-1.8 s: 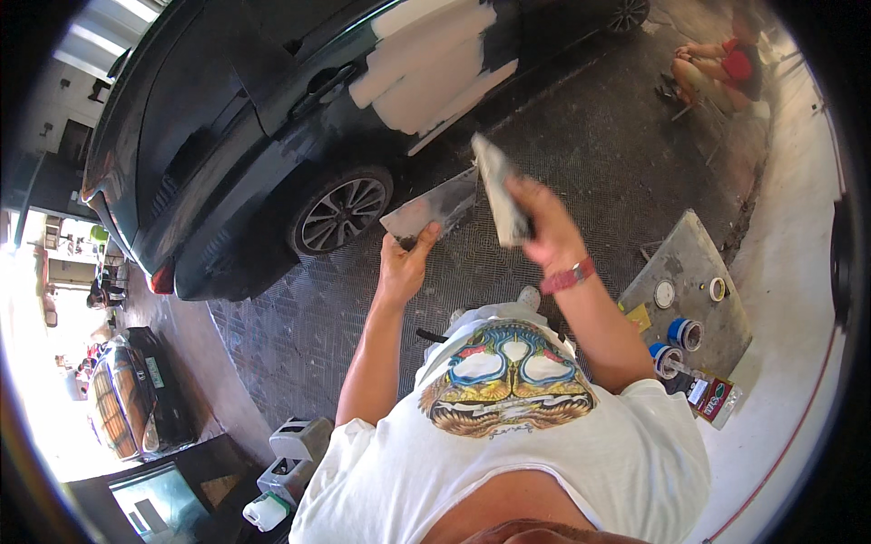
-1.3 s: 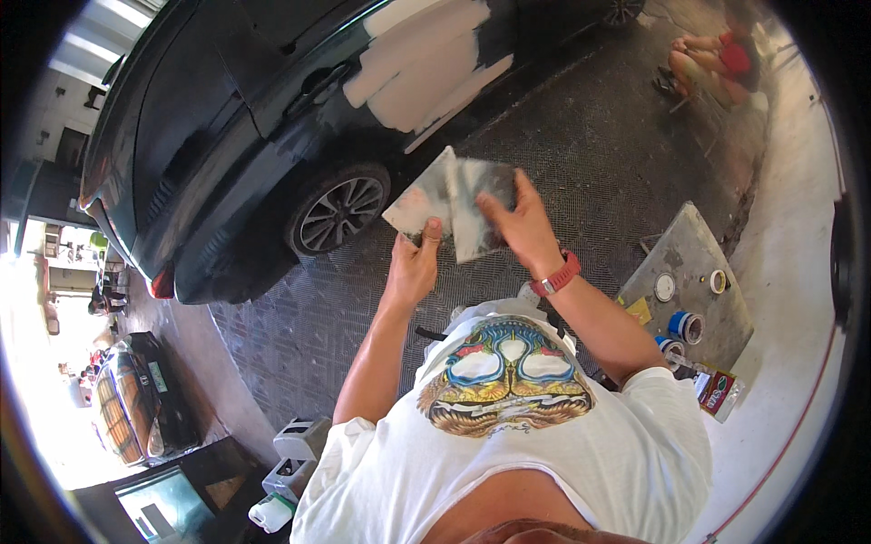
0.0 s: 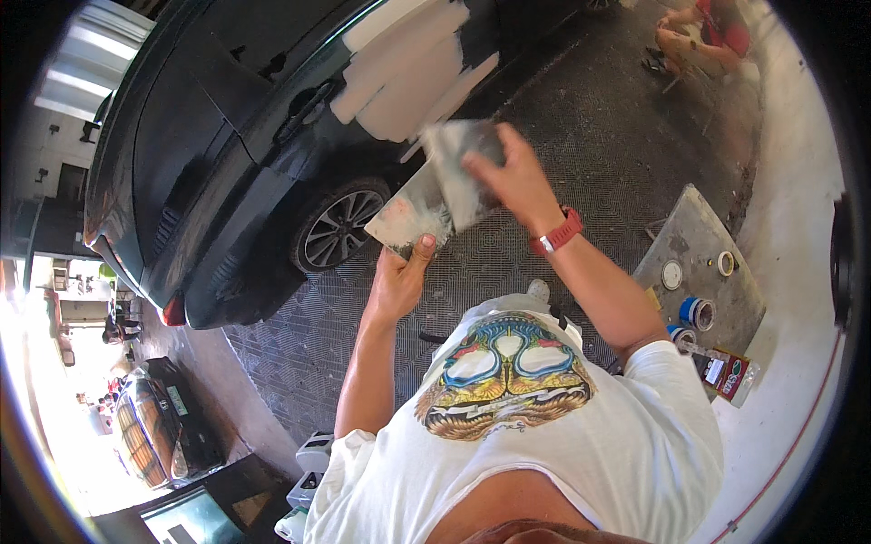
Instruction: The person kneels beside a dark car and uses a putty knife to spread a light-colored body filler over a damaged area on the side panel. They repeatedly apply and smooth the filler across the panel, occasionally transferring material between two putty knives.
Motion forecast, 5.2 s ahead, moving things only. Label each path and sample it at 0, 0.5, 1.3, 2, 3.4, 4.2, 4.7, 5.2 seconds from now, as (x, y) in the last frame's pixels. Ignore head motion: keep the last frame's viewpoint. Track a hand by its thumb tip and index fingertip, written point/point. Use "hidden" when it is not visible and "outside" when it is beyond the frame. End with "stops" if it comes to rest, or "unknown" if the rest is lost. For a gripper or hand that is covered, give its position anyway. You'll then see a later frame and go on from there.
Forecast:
metal putty knife with pink smudge: (408, 215) (404, 203) (417, 185) (404, 227) (514, 286) (532, 432) (590, 431) (609, 479)
metal putty knife with filler-coated edge: (464, 170) (471, 166) (438, 243) (451, 218) (567, 263) (576, 453) (593, 486) (616, 496)
left hand: (432, 231)/(428, 211) (435, 221)/(425, 205) (417, 236)/(416, 200) (439, 232)/(438, 228) (517, 302)/(504, 288) (532, 432)/(538, 417) (583, 442)/(583, 431) (597, 491)/(599, 480)
right hand: (462, 174)/(468, 153) (466, 169)/(472, 150) (445, 229)/(438, 206) (463, 201)/(472, 180) (559, 267)/(575, 258) (578, 458)/(588, 441) (577, 493)/(593, 481) (612, 502)/(624, 497)

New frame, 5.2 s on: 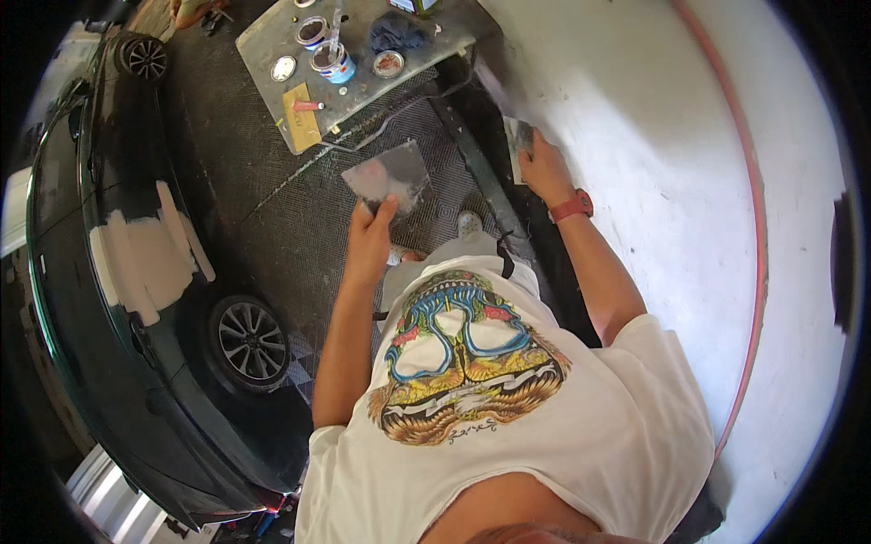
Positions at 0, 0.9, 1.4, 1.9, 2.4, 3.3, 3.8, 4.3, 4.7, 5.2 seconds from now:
metal putty knife with pink smudge: (386, 177) (416, 158) (386, 146) (295, 201) (231, 283) (189, 313) (169, 257) (174, 274) (185, 277) (161, 247)
metal putty knife with filler-coated edge: (517, 147) (363, 142) (327, 193) (272, 260) (224, 314) (201, 332) (189, 297) (185, 298) stops
left hand: (392, 198)/(393, 190) (381, 177)/(378, 157) (353, 208)/(322, 180) (306, 254)/(290, 235) (237, 294)/(225, 279) (193, 339)/(200, 317) (188, 295)/(197, 296) (180, 274)/(190, 275) (175, 288)/(180, 289) (180, 282)/(190, 285)
right hand: (524, 154)/(529, 134) (449, 148)/(444, 138) (386, 134)/(404, 103) (288, 188)/(275, 141) (222, 271)/(197, 240) (187, 317)/(182, 306) (164, 257)/(171, 257) (169, 274)/(163, 267) (170, 276)/(174, 278) (160, 255)/(160, 248)

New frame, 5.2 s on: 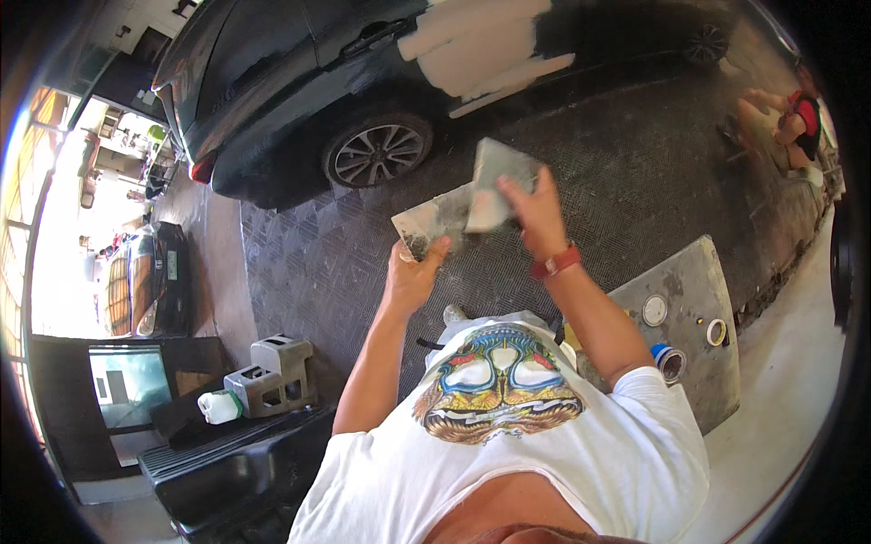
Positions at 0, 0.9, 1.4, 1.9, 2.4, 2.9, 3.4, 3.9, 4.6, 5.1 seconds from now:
metal putty knife with pink smudge: (501, 186) (505, 227) (489, 317) (532, 460) (543, 444) (508, 461) (499, 456) (468, 448) (479, 449) (473, 428)
metal putty knife with filler-coated edge: (433, 222) (440, 257) (443, 249) (488, 418) (492, 452) (534, 469) (550, 476) (492, 474) (523, 458) (514, 444)
left hand: (446, 236)/(442, 231) (430, 256)/(433, 245) (438, 253)/(443, 245) (472, 420)/(489, 413) (496, 425)/(506, 433) (489, 472)/(512, 446) (482, 475)/(494, 461) (479, 473)/(489, 462) (477, 460)/(487, 441) (480, 452)/(476, 435)
right hand: (490, 193)/(499, 176) (504, 229)/(501, 213) (488, 325)/(506, 305) (521, 464)/(539, 463) (536, 473)/(541, 457) (542, 477)/(555, 466) (555, 478)/(582, 462) (493, 477)/(520, 467) (544, 462)/(533, 446) (517, 448)/(543, 432)

